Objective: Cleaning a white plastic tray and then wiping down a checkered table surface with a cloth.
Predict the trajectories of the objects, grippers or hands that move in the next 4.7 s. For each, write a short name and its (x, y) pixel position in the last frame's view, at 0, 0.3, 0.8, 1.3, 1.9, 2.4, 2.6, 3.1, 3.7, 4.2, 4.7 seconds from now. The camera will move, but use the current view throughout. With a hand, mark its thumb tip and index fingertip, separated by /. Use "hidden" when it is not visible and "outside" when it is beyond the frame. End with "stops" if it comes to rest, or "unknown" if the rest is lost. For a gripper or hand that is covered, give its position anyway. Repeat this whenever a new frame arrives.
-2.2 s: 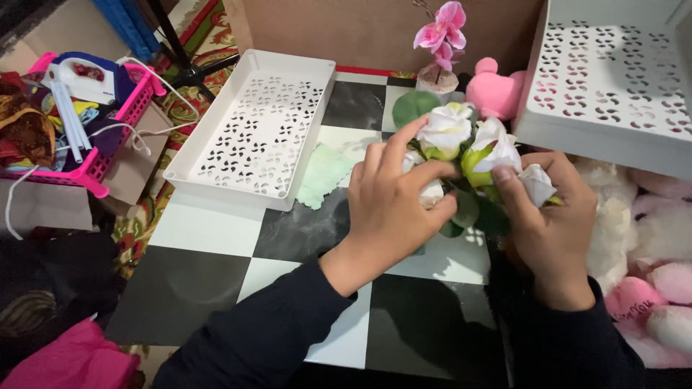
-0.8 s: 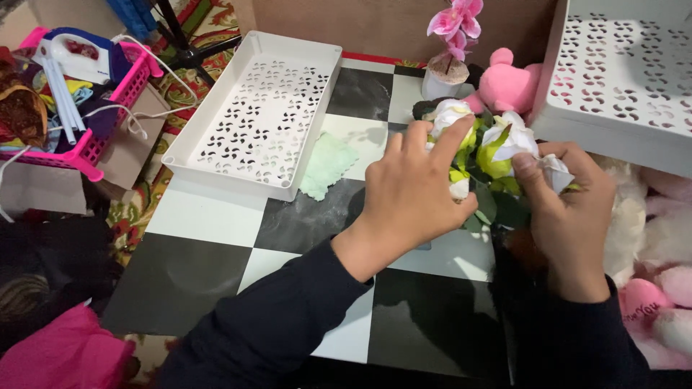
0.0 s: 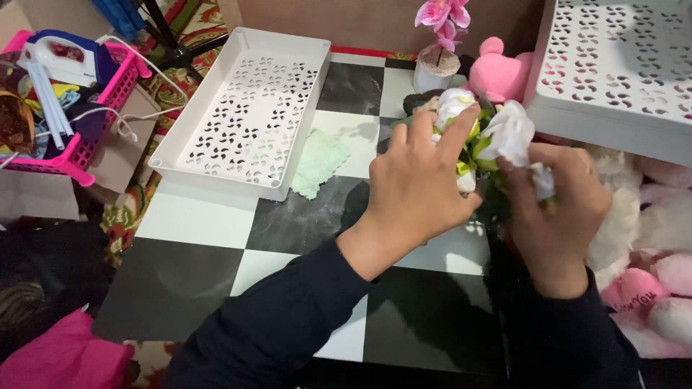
white rose bouquet in vase: (481, 151) (484, 150) (453, 155) (462, 152) (457, 159) (449, 159) (450, 160) (451, 162) (472, 176) stops
single white artificial rose: (543, 182) (514, 192) (488, 206) (576, 193) (524, 117) (472, 140) (471, 144) (485, 146) (466, 137) (461, 144) (461, 144)
left hand: (473, 189)/(477, 107) (461, 192)/(474, 111) (437, 201)/(446, 105) (461, 188)/(456, 144) (453, 188)/(438, 177) (449, 197)/(433, 174) (448, 196)/(435, 171) (389, 152)/(373, 98) (425, 217)/(421, 205) (350, 206)/(343, 173) (245, 163)/(222, 132)
right hand: (518, 166)/(532, 165) (508, 184)/(505, 168) (483, 218)/(474, 182) (571, 170)/(567, 175) (521, 157)/(556, 123) (493, 161)/(484, 152) (493, 177)/(484, 146) (482, 234)/(488, 220) (372, 268)/(361, 240) (365, 266)/(351, 245) (370, 236)/(370, 219)

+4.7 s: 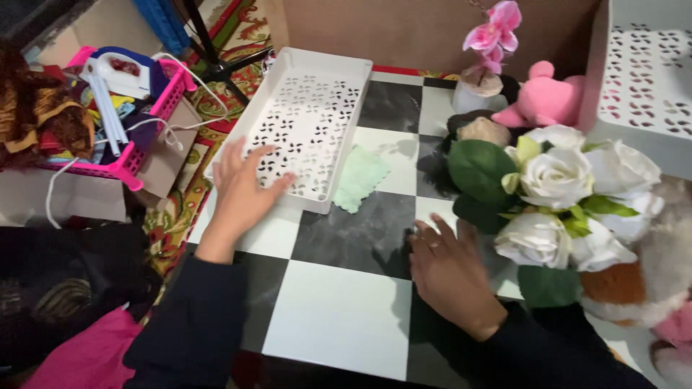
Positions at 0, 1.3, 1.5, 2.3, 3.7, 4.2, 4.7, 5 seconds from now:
white perforated plastic tray: (296, 128) (190, 111) (199, 120) (201, 127) (222, 121) (223, 125) (218, 124) (213, 125)
light green cleaning cloth: (360, 177) (400, 219) (363, 222) (274, 227) (203, 295) (282, 252) (257, 310) (228, 311)
left hand: (292, 178)/(271, 148) (226, 163)/(216, 152) (229, 161)/(220, 154) (235, 167)/(226, 157) (246, 196)/(246, 188) (236, 180)/(252, 183) (250, 195)/(254, 180) (251, 196)/(251, 183)
right hand: (414, 255)/(415, 237) (386, 192)/(421, 164) (350, 198)/(376, 166) (252, 232)/(273, 179) (193, 319)/(177, 265) (270, 269)/(263, 222) (259, 329)/(234, 281) (224, 348)/(208, 283)

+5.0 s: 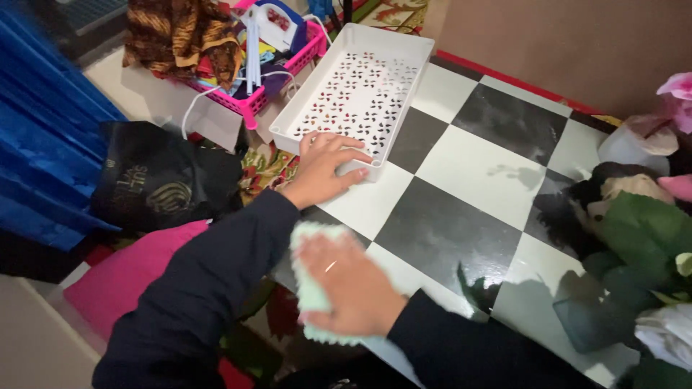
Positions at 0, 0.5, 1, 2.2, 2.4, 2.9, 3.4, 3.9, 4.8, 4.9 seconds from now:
white perforated plastic tray: (355, 97) (358, 98) (360, 101) (355, 103) (347, 104) (296, 81) (308, 99) (290, 124) (297, 145) (302, 146)
light green cleaning cloth: (322, 283) (473, 259) (471, 262) (351, 292) (370, 232) (379, 237) (385, 180) (342, 156) (423, 102) (471, 99)
left hand: (364, 177)/(367, 164) (364, 164)/(361, 166) (367, 168)/(363, 168) (345, 169)/(344, 162) (340, 163)/(341, 158) (302, 153)/(298, 149) (307, 176)/(305, 167) (294, 209)/(283, 202) (314, 229)/(295, 219) (323, 239)/(304, 226)
right hand: (306, 313)/(308, 248) (452, 255)/(476, 213) (456, 269)/(475, 225) (347, 315)/(334, 259) (358, 242)/(365, 196) (371, 245)/(363, 205) (378, 193)/(376, 166) (330, 157)/(333, 126) (409, 92)/(425, 74) (453, 89)/(478, 75)

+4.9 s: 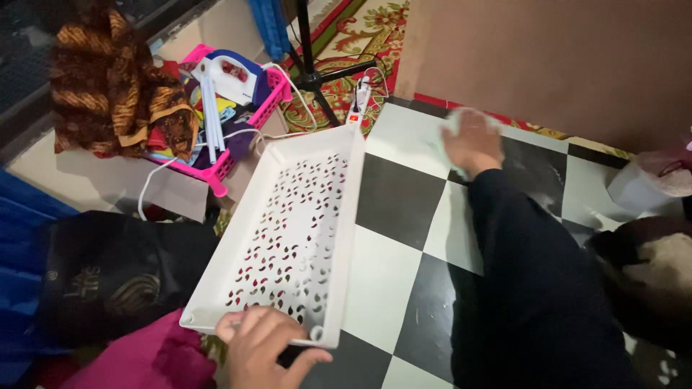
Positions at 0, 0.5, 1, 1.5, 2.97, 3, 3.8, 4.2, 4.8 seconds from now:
white perforated plastic tray: (285, 234) (310, 230) (304, 225) (302, 226) (317, 241) (318, 243) (309, 242) (281, 239) (289, 242)
light green cleaning cloth: (463, 135) (426, 127) (537, 161) (420, 230) (510, 331) (526, 322) (479, 294) (357, 346) outside
left hand: (329, 356)/(302, 340) (347, 366)/(318, 359) (344, 365)/(327, 349) (336, 362)/(326, 349) (351, 371)/(333, 360) (352, 371)/(333, 360) (313, 334)/(300, 331) (238, 288)/(245, 290) (237, 287)/(249, 291)
right hand: (442, 128)/(466, 108) (408, 131)/(417, 106) (527, 154)/(553, 136) (414, 228)/(425, 193) (495, 338)/(511, 279) (503, 325)/(522, 268) (456, 303)/(465, 246) (341, 376)/(330, 301) outside/(279, 359)

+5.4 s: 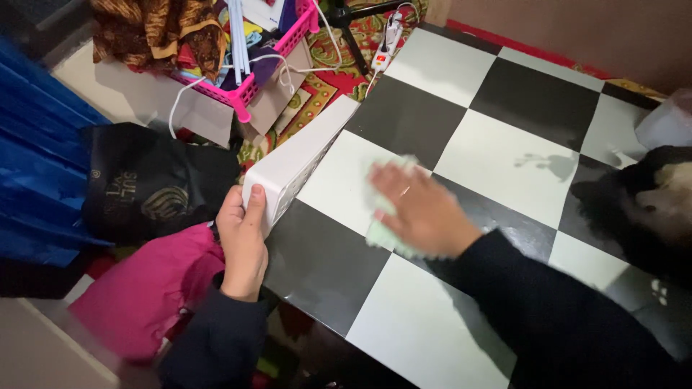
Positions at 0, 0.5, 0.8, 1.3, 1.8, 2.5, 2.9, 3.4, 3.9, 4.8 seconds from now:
white perforated plastic tray: (299, 159) (301, 163) (298, 163) (300, 164) (298, 164) (298, 164) (296, 165) (296, 168) (293, 168) (279, 150)
light green cleaning cloth: (391, 207) (466, 234) (466, 236) (467, 241) (437, 230) (438, 225) (417, 215) (392, 177) (426, 188) (324, 153)
left hand: (254, 187)/(264, 194) (259, 186)/(269, 186) (259, 187)/(268, 191) (260, 187)/(269, 194) (258, 187)/(268, 193) (257, 187)/(267, 194) (259, 189)/(268, 193) (260, 189)/(268, 189) (257, 190)/(267, 191) (225, 203)/(231, 187)
right hand: (377, 213)/(373, 170) (499, 173)/(473, 160) (524, 198)/(513, 196) (485, 225)/(466, 211) (487, 223)/(471, 214) (481, 199)/(477, 182) (453, 185)/(437, 172) (398, 195)/(393, 161) (418, 205)/(409, 175) (319, 183)/(306, 150)

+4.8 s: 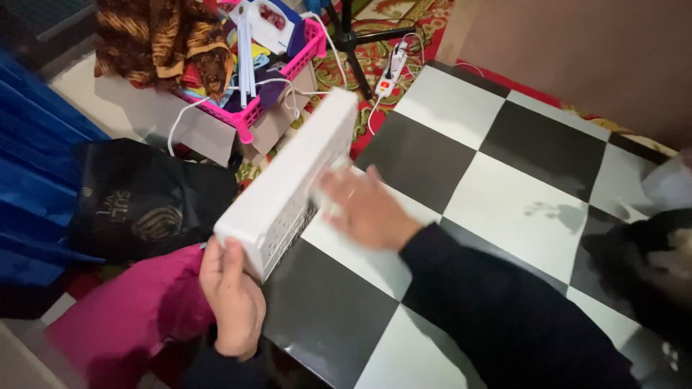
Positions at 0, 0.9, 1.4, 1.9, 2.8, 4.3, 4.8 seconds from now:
white perforated plastic tray: (292, 186) (295, 176) (292, 189) (313, 186) (310, 199) (344, 238) hidden
light green cleaning cloth: (337, 189) (468, 103) (445, 93) (585, 153) (443, 279) outside (621, 339)
left hand: (229, 242)/(236, 223) (218, 252)/(230, 231) (229, 261)/(233, 233) (264, 262)/(260, 258) (279, 243)/(271, 241) (324, 369)/(292, 355) unknown
right hand: (330, 221)/(318, 185) (445, 107)/(455, 90) (419, 95)/(433, 76) (557, 144)/(593, 128) (424, 326)/(421, 269) outside (585, 356)/(628, 310)

